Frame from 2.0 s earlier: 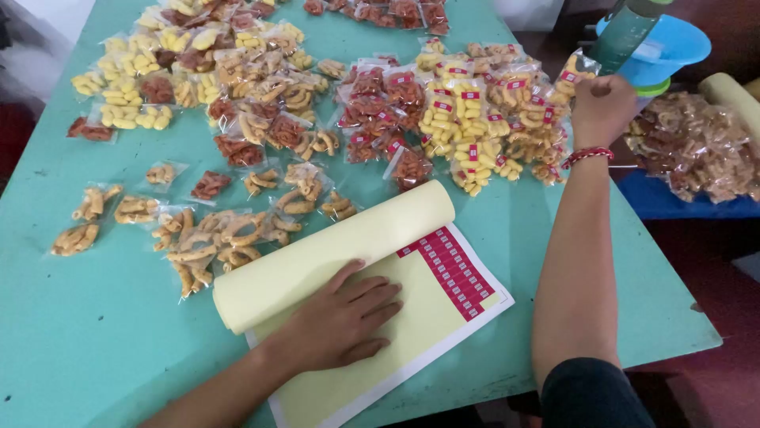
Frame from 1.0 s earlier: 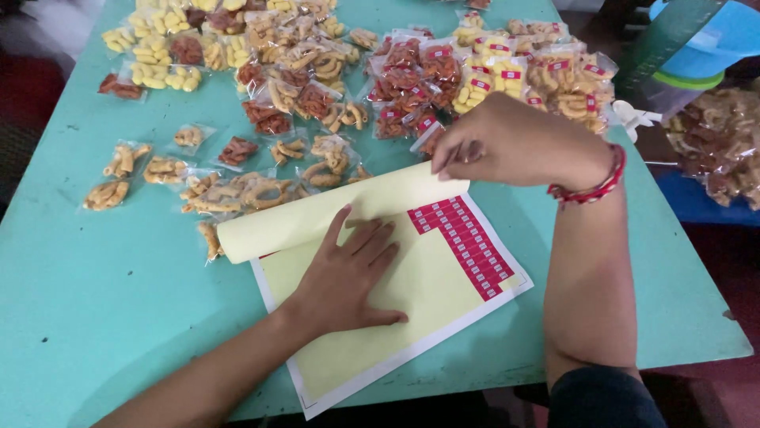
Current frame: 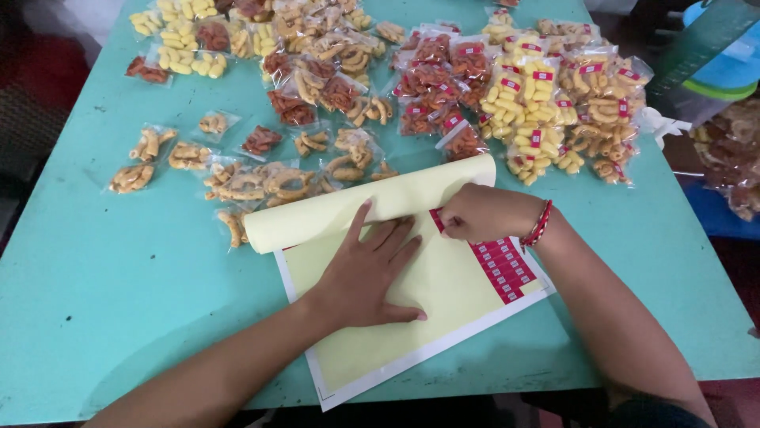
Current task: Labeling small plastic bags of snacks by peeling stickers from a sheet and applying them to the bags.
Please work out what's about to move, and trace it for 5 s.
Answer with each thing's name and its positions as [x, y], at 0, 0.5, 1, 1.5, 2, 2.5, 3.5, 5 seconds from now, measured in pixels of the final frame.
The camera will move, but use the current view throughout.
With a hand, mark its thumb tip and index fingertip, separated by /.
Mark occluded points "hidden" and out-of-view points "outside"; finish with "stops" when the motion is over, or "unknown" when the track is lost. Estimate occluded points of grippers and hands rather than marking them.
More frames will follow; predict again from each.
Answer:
sticker sheet with curled yellow backing: [398, 269] [398, 267] [400, 267] [400, 267] [405, 278] [402, 286] stops
small red label sticker: [444, 229] [444, 228] [441, 221] [443, 217] [438, 215] [397, 229] [394, 223] [372, 255]
left hand: [423, 318]/[416, 243] [425, 317]/[417, 241] [423, 316]/[416, 242] [422, 315]/[415, 242] [437, 305]/[418, 259] [404, 234]/[391, 225] [394, 223]/[391, 220] [270, 158]/[258, 132]
right hand: [448, 229]/[471, 234] [449, 229]/[465, 236] [452, 224]/[467, 230] [459, 213]/[466, 221] [449, 205]/[444, 213] [403, 230]/[407, 233] [400, 210]/[386, 205] [387, 253]/[372, 249]

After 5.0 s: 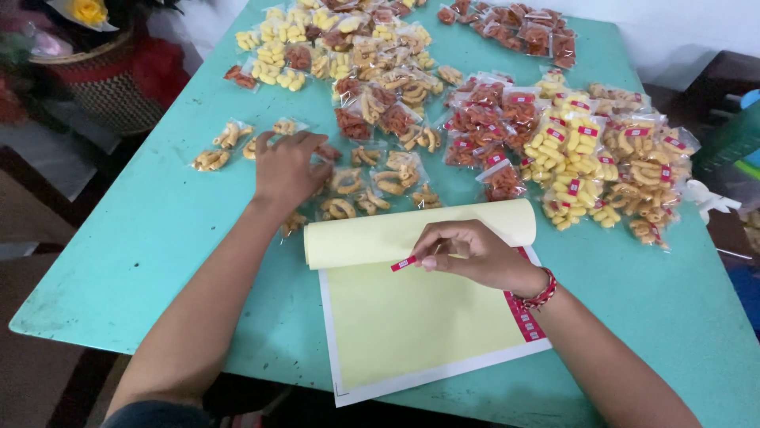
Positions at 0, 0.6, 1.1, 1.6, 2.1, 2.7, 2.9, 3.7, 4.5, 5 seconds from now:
small bag of red snacks: [325, 152] [447, 238] [456, 254] [455, 261] [467, 269] [457, 255] [460, 266] [457, 269] [456, 275] [477, 262]
small red label sticker: [404, 263] [468, 135] [479, 182] [469, 187] [469, 188] [479, 186] [483, 184] [471, 199] [478, 202] [504, 191]
left hand: [329, 164]/[323, 140] [434, 255]/[448, 232] [449, 269]/[452, 222] [452, 285]/[446, 231] [454, 293]/[453, 242] [436, 247]/[430, 252] [443, 260]/[433, 258] [441, 264]/[429, 255] [438, 264]/[435, 264] [432, 254]/[453, 242]
right hand: [421, 259]/[408, 254] [451, 221]/[467, 145] [465, 250]/[483, 192] [463, 254]/[475, 196] [470, 261]/[473, 195] [461, 260]/[487, 193] [467, 256]/[490, 192] [467, 258]/[482, 204] [475, 257]/[488, 208] [500, 243]/[515, 198]

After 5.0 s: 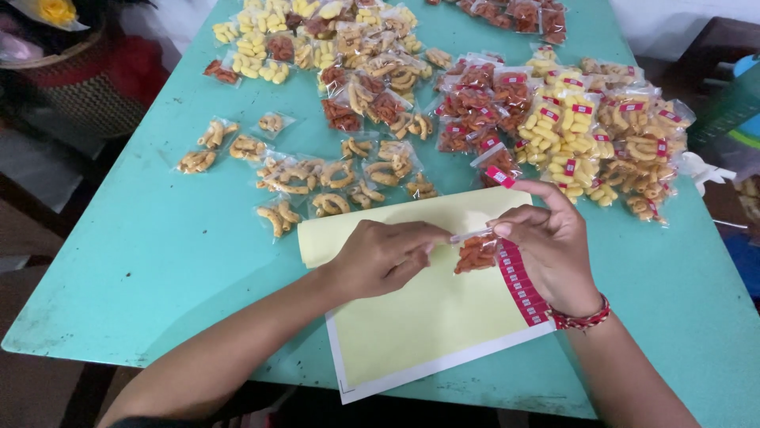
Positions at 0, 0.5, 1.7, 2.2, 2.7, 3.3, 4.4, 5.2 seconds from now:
small bag of red snacks: [476, 252] [450, 255] [449, 264] [444, 266] [443, 268] [447, 270] [439, 253] [441, 253]
small red label sticker: [500, 177] [480, 200] [459, 201] [451, 206] [451, 209] [467, 198] [455, 250] [444, 256]
left hand: [430, 248]/[450, 234] [450, 268]/[457, 256] [452, 273]/[463, 257] [444, 279]/[453, 261] [447, 282]/[451, 273] [448, 279]/[455, 274] [430, 250]/[452, 248] [426, 254]/[453, 248]
right hand: [498, 232]/[512, 184] [471, 243]/[495, 206] [451, 256]/[468, 209] [445, 265]/[460, 213] [448, 267]/[461, 218] [478, 236]/[482, 204] [467, 247]/[469, 247] [456, 254]/[457, 255]

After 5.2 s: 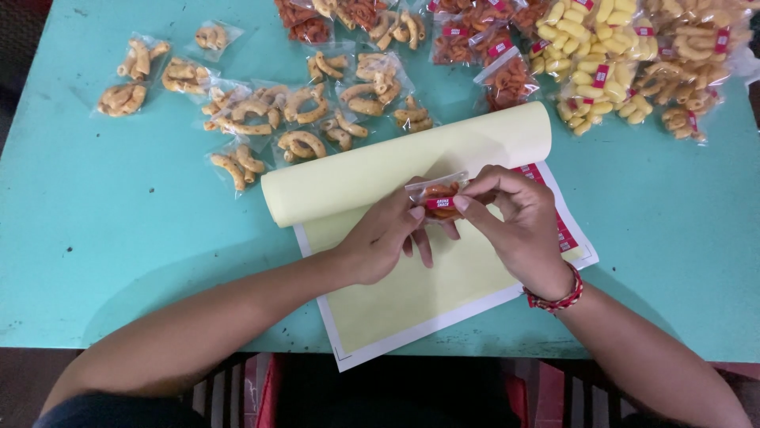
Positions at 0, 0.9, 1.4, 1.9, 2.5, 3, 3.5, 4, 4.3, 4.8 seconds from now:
left hand: [419, 204]/[452, 191] [424, 210]/[451, 195] [429, 210]/[452, 191] [434, 211]/[456, 194] [431, 208]/[454, 193] [430, 210]/[452, 194] [433, 219]/[437, 212] [436, 222]/[432, 203] [433, 223]/[433, 202] [433, 226]/[428, 205]
right hand: [456, 201]/[457, 202] [455, 202]/[458, 204] [454, 202]/[458, 204] [454, 204]/[457, 207] [454, 202]/[459, 206] [444, 207]/[456, 205] [443, 208]/[453, 214] [444, 207]/[456, 211] [446, 208]/[461, 199] [441, 223]/[448, 204]

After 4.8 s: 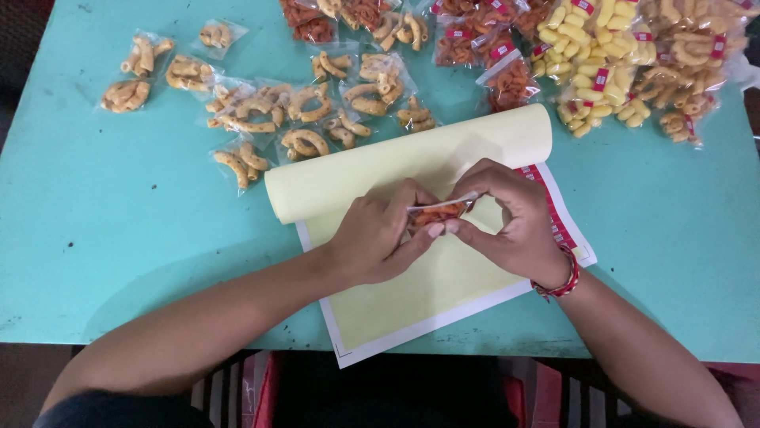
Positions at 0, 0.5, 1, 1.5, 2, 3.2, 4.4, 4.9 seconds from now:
small bag of red snacks: [439, 213] [439, 210] [441, 220] [437, 222] [434, 223] [434, 227] [598, 2] [492, 27]
small red label sticker: hidden [437, 213] [450, 216] [450, 216] [449, 215] [452, 215] outside [487, 14]
left hand: [436, 224]/[431, 203] [435, 218]/[428, 244] [440, 215]/[426, 254] [428, 206]/[428, 261] [423, 202]/[425, 267] [428, 207]/[423, 257] [453, 279]/[431, 268] [446, 280]/[433, 267]
right hand: [445, 221]/[451, 203] [444, 209]/[445, 222] [444, 209]/[450, 247] [436, 212]/[448, 258] [430, 213]/[442, 257] [429, 222]/[434, 255] outside/[600, 32] [505, 17]/[522, 43]

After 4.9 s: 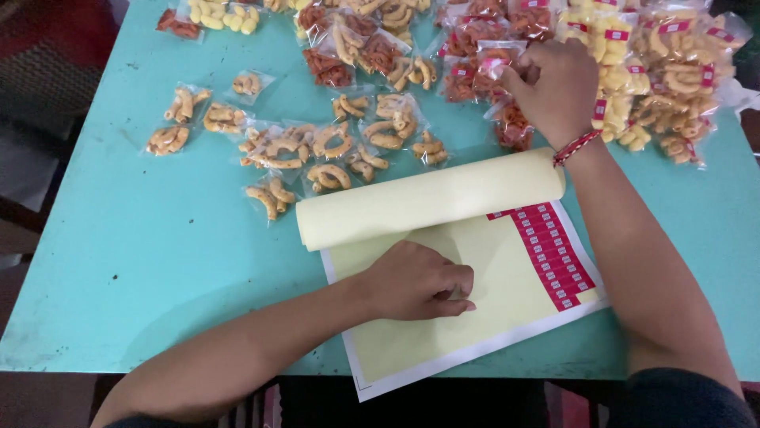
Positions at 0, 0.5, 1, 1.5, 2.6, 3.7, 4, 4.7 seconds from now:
small bag of red snacks: [498, 71] [494, 95] [462, 129] stops
small red label sticker: [496, 68] [489, 89] [468, 126] stops
small red label sticker: [499, 215] [499, 215] [499, 215] [499, 215] [498, 204] [456, 246] [459, 238] [464, 246]
left hand: [468, 307]/[455, 294] [464, 294]/[465, 281] [466, 284]/[460, 235] [464, 283]/[468, 206] [461, 283]/[465, 227] [468, 249]/[454, 226] [462, 239]/[449, 229] [473, 244]/[463, 236]
right hand: [509, 62]/[526, 85] [528, 72]/[541, 77] [523, 226]/[518, 233] [504, 218]/[514, 228] [509, 209]/[510, 214] [467, 243]/[465, 251] [475, 240]/[472, 248] [477, 228]/[463, 225]

